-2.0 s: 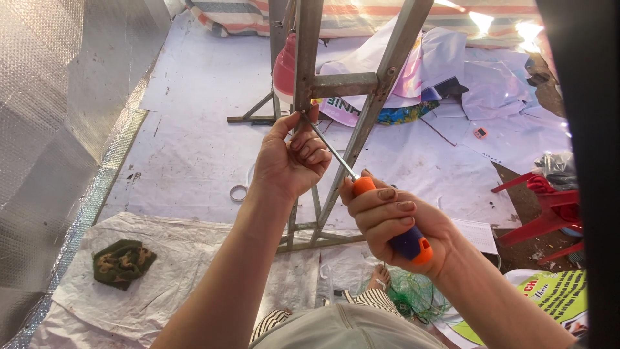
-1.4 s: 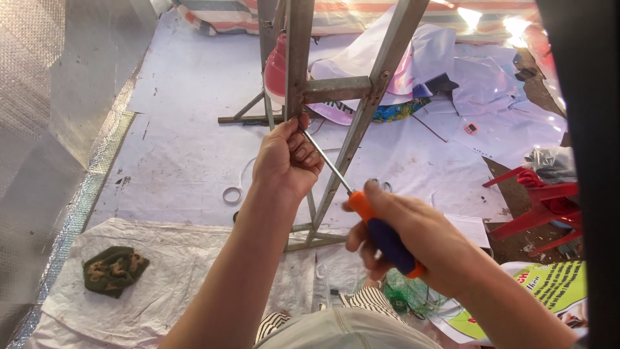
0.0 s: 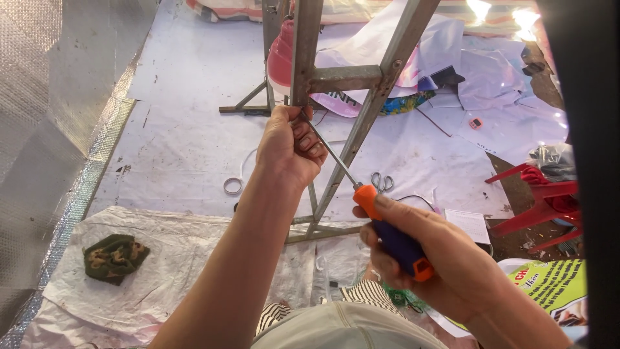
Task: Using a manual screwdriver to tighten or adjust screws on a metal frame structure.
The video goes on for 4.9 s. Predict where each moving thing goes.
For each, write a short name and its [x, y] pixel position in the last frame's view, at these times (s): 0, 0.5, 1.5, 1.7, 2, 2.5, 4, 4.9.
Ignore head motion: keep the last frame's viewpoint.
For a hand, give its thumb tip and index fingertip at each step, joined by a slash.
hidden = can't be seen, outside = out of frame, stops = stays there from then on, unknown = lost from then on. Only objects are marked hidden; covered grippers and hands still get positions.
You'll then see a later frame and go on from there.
orange and blue screwdriver: [366, 197] [366, 195] [364, 196] [356, 201] [359, 199] [345, 207] [352, 203] [347, 204]
right hand: [385, 201]/[360, 212] [376, 211]/[356, 214] [377, 196]/[363, 211] [374, 194]/[355, 213] [377, 194]/[359, 208] [358, 201]/[342, 218] [362, 181]/[336, 203] [353, 182]/[339, 207]

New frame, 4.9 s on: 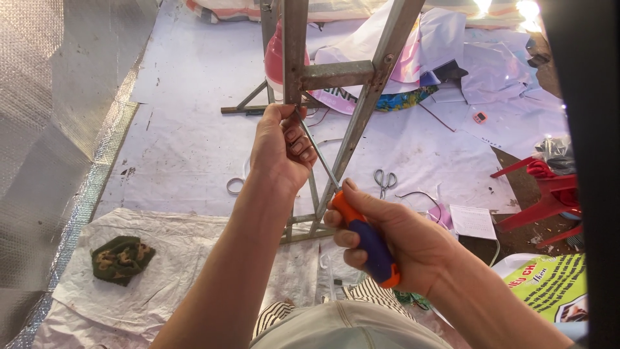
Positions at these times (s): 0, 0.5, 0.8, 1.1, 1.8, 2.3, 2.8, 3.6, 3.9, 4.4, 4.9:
orange and blue screwdriver: [344, 202] [350, 198] [347, 198] [351, 194] [355, 198] [364, 195] [361, 192] [373, 202] [373, 199] [372, 197] [362, 196]
left hand: [284, 105]/[296, 111] [285, 103]/[295, 110] [285, 103]/[295, 111] [311, 119]/[331, 132] [315, 120]/[325, 140] [358, 157]/[373, 185] [344, 152]/[368, 182] [372, 188]/[382, 194] [368, 179]/[376, 205] [372, 174]/[375, 207] [287, 120]/[311, 135]
right hand: [350, 180]/[337, 205] [351, 185]/[345, 194] [352, 182]/[342, 195] [352, 180]/[345, 190] [377, 200]/[356, 213] [385, 199]/[375, 204] [379, 200]/[360, 222] [389, 195]/[395, 215] [388, 190]/[377, 210] [402, 198]/[384, 210] [389, 208]/[365, 227]

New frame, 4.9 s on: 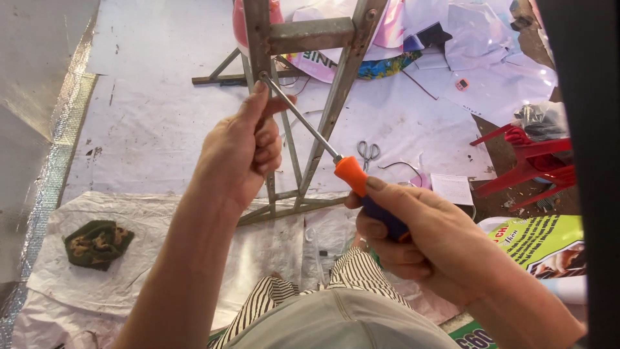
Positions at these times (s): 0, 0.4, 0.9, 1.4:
orange and blue screwdriver: [349, 171] [344, 171] [336, 177] [331, 176]
left hand: [262, 85]/[291, 104] [253, 70]/[276, 78] [258, 70]/[277, 77] [259, 70]/[277, 77]
right hand: [377, 182]/[352, 203] [375, 176]/[351, 198] [356, 174]/[344, 202] [346, 164]/[332, 193]

